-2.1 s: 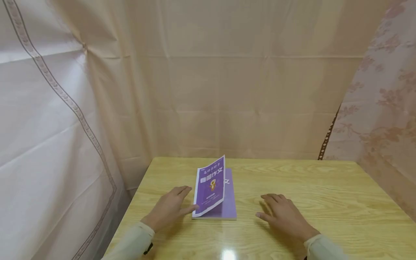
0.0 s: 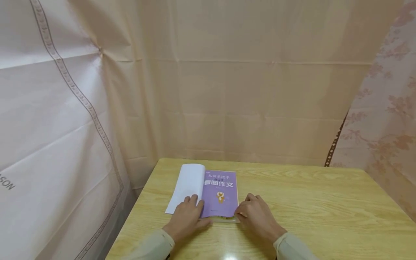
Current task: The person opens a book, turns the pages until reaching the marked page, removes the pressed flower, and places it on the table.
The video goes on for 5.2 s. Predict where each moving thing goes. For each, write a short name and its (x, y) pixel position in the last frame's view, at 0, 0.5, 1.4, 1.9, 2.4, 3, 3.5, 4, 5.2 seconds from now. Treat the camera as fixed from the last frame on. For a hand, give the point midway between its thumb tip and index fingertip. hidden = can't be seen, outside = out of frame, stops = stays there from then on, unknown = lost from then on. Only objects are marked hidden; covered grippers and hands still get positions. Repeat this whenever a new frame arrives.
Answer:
left hand: (207, 214) (203, 205) (199, 200) (199, 204) (208, 214) (201, 192) (199, 203) (198, 204) (200, 193)

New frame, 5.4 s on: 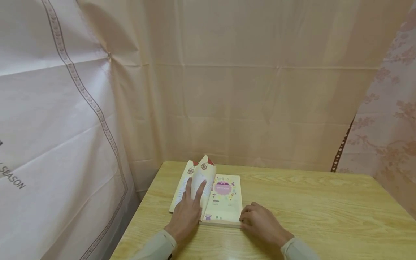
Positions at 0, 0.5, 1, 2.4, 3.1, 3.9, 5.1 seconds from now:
left hand: (204, 195) (201, 201) (207, 213) (200, 193) (202, 206) (210, 214) (203, 194)

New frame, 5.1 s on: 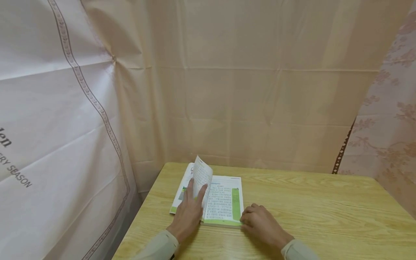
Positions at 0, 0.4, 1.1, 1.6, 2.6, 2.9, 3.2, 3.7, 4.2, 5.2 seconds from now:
left hand: (204, 195) (201, 204) (205, 209) (212, 216) (205, 195) (204, 199) (201, 205) (204, 208) (213, 217) (205, 197)

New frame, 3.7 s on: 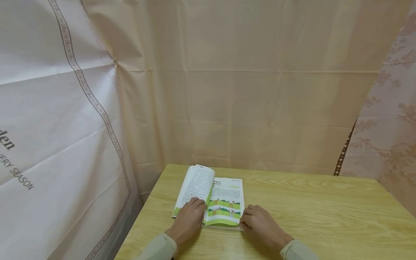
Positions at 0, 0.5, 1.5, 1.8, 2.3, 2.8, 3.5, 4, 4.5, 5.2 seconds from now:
left hand: (205, 210) (214, 219) (206, 199) (204, 205) (204, 209) (206, 211) (209, 210) (207, 199) (206, 210) (212, 216)
right hand: (241, 225) (241, 222) (242, 226) (242, 227) (241, 225) (242, 224) (238, 215) (241, 227) stops

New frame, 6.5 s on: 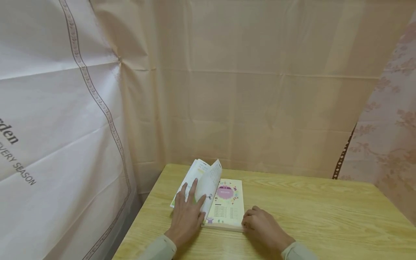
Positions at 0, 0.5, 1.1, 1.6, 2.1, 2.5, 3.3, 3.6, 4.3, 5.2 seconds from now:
left hand: (206, 203) (205, 211) (210, 214) (213, 223) (208, 204) (205, 198) (206, 207) (205, 208) (217, 218) (208, 198)
right hand: (243, 229) (243, 228) (243, 225) (241, 224) (241, 218) (241, 227) (245, 228) (243, 227) (241, 223) (242, 222)

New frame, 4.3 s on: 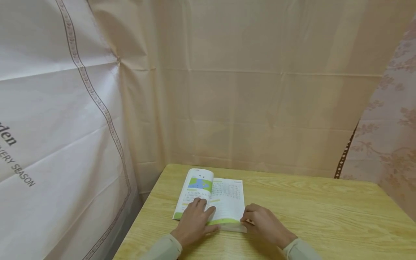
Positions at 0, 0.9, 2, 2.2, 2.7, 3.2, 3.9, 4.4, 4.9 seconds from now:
left hand: (217, 218) (208, 198) (206, 212) (208, 213) (214, 219) (212, 216) (206, 199) (204, 206) (204, 209)

